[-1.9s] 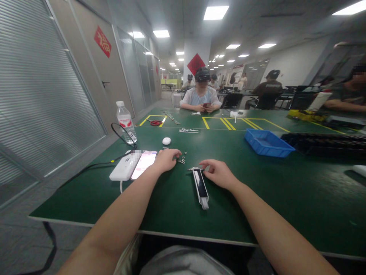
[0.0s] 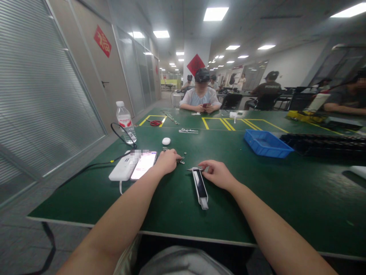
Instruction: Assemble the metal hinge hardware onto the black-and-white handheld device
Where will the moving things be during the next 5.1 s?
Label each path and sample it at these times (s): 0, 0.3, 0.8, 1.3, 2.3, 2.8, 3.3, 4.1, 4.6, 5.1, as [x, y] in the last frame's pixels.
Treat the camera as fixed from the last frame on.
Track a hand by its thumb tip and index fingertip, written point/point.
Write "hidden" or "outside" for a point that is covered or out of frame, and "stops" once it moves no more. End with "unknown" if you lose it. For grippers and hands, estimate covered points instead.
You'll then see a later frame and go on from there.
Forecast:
small metal nut: hidden hidden hidden hidden hidden hidden [176, 159] [199, 163] [200, 165] [202, 167]
left hand: [175, 159]/[182, 159] [174, 160]/[182, 159] [176, 158]/[181, 155] [176, 159]/[182, 157] [176, 158]/[178, 156] [176, 157]/[179, 157] [176, 157]/[176, 159] [197, 165]/[200, 162] [200, 167]/[202, 163] [197, 166]/[203, 164]

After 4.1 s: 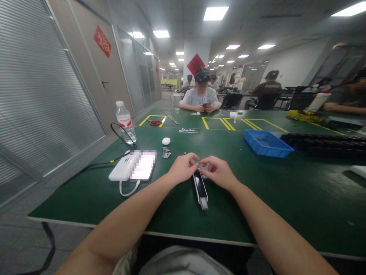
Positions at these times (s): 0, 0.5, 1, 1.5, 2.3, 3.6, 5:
small metal nut: [199, 163] [200, 165] [202, 167] [205, 169] [204, 170] [201, 168] hidden
left hand: [197, 165]/[200, 162] [199, 167]/[201, 163] [197, 166]/[202, 164] [187, 168]/[188, 168] [187, 170]/[189, 171] [188, 171]/[190, 172] [162, 154]/[163, 154]

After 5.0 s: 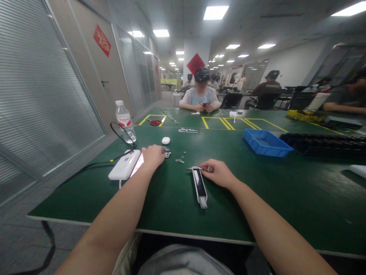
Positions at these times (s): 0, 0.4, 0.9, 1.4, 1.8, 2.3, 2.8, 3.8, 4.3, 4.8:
metal hinge bracket: [168, 154] [167, 155] [187, 155] [205, 163] [209, 168] [207, 168] [204, 169] stops
left hand: [162, 154]/[163, 154] [162, 152]/[163, 152] [183, 153]/[189, 152] [204, 167]/[204, 164] [187, 164]/[189, 162] [188, 169]/[189, 170] [187, 170]/[189, 171] [187, 170]/[188, 170] [176, 159]/[182, 152] [180, 161]/[181, 161]
right hand: [203, 172]/[199, 169] [203, 172]/[199, 169] [203, 165]/[201, 160] [205, 160]/[205, 157] [211, 168]/[210, 163] [209, 168]/[209, 164] [206, 169]/[206, 164] [206, 168]/[206, 168] [209, 166]/[206, 165] [209, 165]/[206, 164]

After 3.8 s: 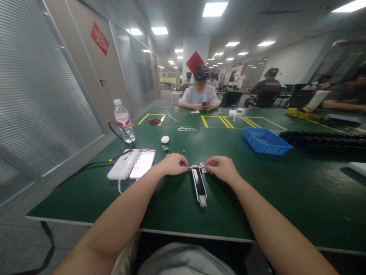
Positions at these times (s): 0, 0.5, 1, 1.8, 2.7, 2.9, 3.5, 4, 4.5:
small metal nut: hidden [181, 160] [181, 160] [200, 162] [205, 166] stops
left hand: [186, 169]/[188, 169] [176, 158]/[181, 150] [180, 160]/[181, 160] [199, 164]/[199, 162] [192, 164]/[193, 163] [193, 165]/[195, 164] [196, 168]/[194, 166] [196, 168]/[194, 166] [188, 168]/[188, 168]

